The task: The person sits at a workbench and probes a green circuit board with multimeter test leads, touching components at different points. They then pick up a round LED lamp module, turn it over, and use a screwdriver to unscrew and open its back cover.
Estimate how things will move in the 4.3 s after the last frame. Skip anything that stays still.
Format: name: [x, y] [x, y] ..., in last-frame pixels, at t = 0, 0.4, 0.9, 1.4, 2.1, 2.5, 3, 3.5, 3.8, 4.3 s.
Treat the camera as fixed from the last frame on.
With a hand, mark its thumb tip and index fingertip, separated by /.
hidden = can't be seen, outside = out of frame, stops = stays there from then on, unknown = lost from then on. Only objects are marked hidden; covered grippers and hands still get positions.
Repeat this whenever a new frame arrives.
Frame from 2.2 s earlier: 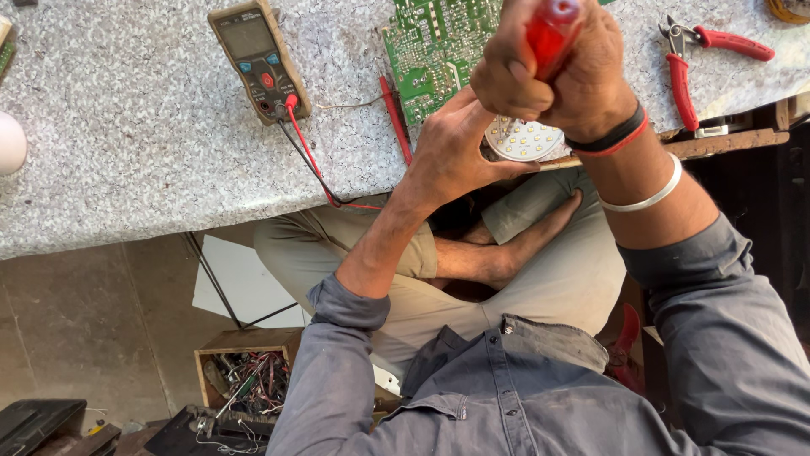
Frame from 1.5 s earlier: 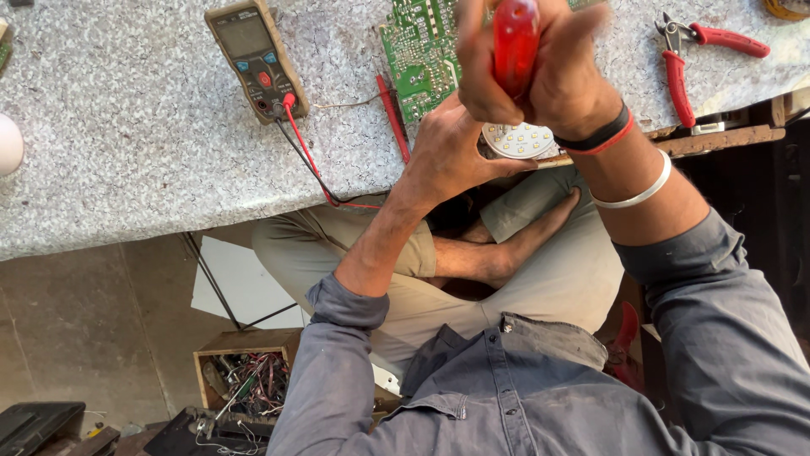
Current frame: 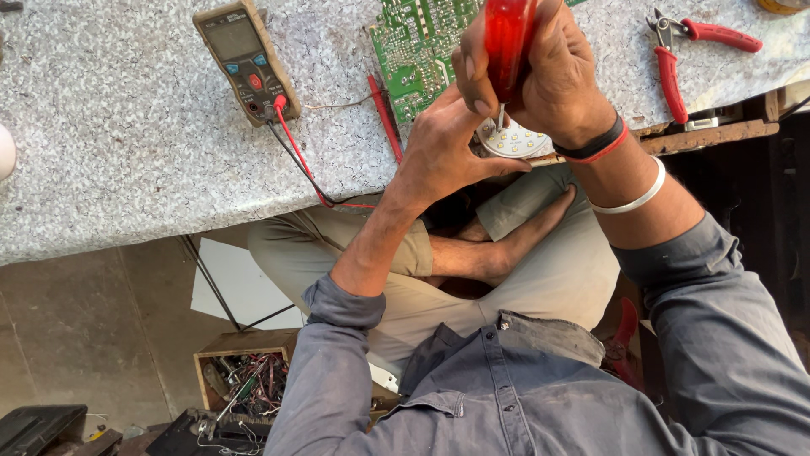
red-handled screwdriver: [508, 53] [520, 48] [521, 65] [512, 80] [561, 48] [571, 39] [544, 49] [606, 42] [609, 40] [599, 31]
left hand: [526, 169]/[502, 116] [528, 168]/[501, 111] [528, 166]/[506, 93] [518, 155]/[512, 96] [506, 143]/[505, 126] [424, 75]/[419, 78] [364, 58]/[352, 28] [537, 153]/[503, 69] [535, 152]/[509, 85] [532, 153]/[509, 86]
right hand: [567, 26]/[481, 72] [576, 28]/[486, 38] [487, 110]/[500, 70] [496, 118]/[526, 42] [536, 87]/[534, 62] [549, 78]/[550, 59] [517, 89]/[532, 30] [551, 72]/[570, 36] [557, 70]/[571, 34] [550, 68]/[567, 30]

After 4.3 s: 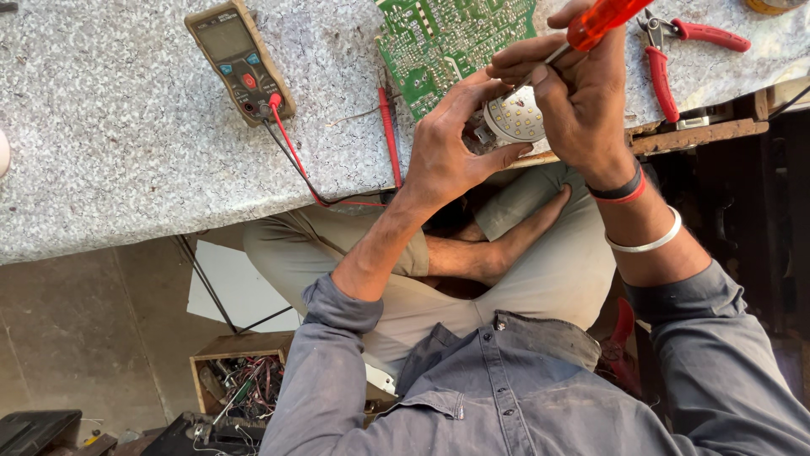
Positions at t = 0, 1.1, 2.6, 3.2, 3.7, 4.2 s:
red-handled screwdriver: [592, 27] [561, 15] [581, 9] [575, 20] [561, 25] [568, 25]
right hand: [544, 64]/[560, 25] [569, 44]/outside outside/[589, 16] outside/[581, 22] outside/[551, 46] outside/[560, 29]

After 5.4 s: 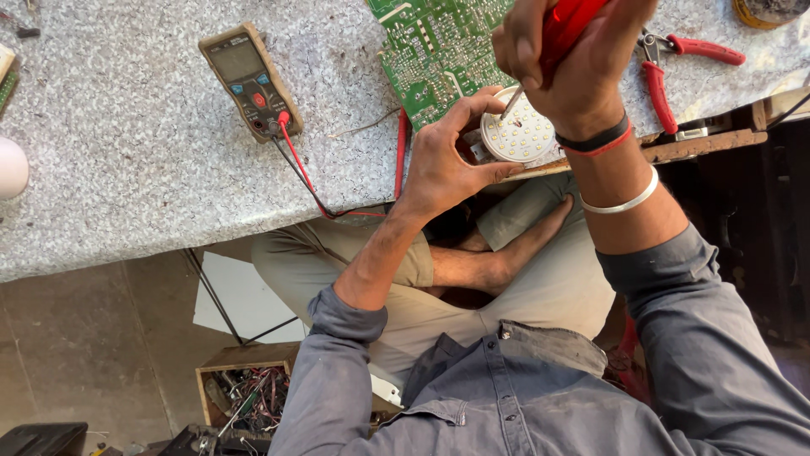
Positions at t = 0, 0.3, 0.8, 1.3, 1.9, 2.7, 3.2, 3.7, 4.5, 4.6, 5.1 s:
red-handled screwdriver: [559, 38] [565, 38] [556, 45] [567, 33] [562, 52] [561, 51] [617, 33] [654, 13] stops
round white LED lamp module: [518, 127] [519, 128] [519, 127] [519, 125] [520, 124] [518, 129] [516, 125] [516, 125] [526, 87] [512, 74] [442, 84]
left hand: [518, 170]/[500, 106] [519, 169]/[502, 106] [521, 169]/[502, 104] [523, 169]/[502, 107] [521, 169]/[502, 106] [499, 126]/[499, 112] [493, 127]/[484, 119] [460, 101]/[452, 98] [423, 85]/[404, 52] [462, 131]/[434, 50] [463, 130]/[434, 56]
right hand: outside/[545, 57] outside/[549, 34] [605, 22]/[531, 43] [526, 59]/[556, 51] [528, 80]/[530, 65] [528, 91]/[560, 30] [616, 18]/[629, 9] [616, 24]/[646, 8] [521, 142]/[549, 25] [524, 123]/[540, 16] [489, 93]/[470, 53]

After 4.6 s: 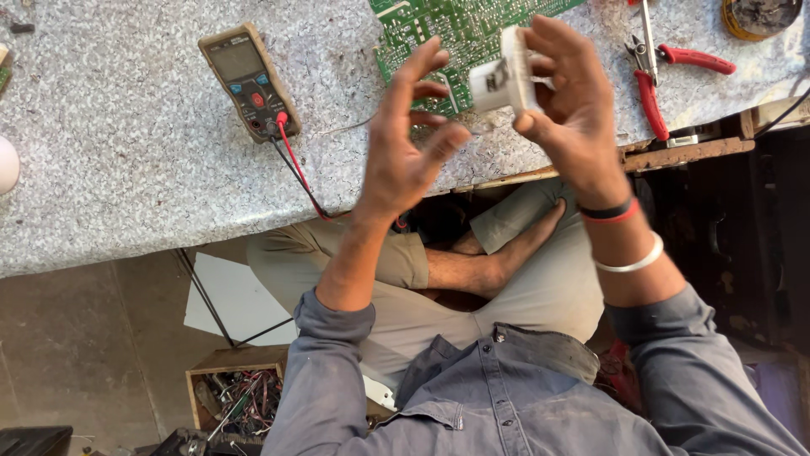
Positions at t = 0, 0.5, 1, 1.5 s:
round white LED lamp module: [506, 80] [439, 88] [436, 96] [434, 101]
left hand: [457, 135]/[431, 55] [458, 134]/[431, 61] [427, 131]/[434, 63] [424, 134]/[434, 73]
right hand: [518, 129]/[534, 25] [484, 98]/[465, 59] [449, 156]/[456, 59] [443, 165]/[450, 62]

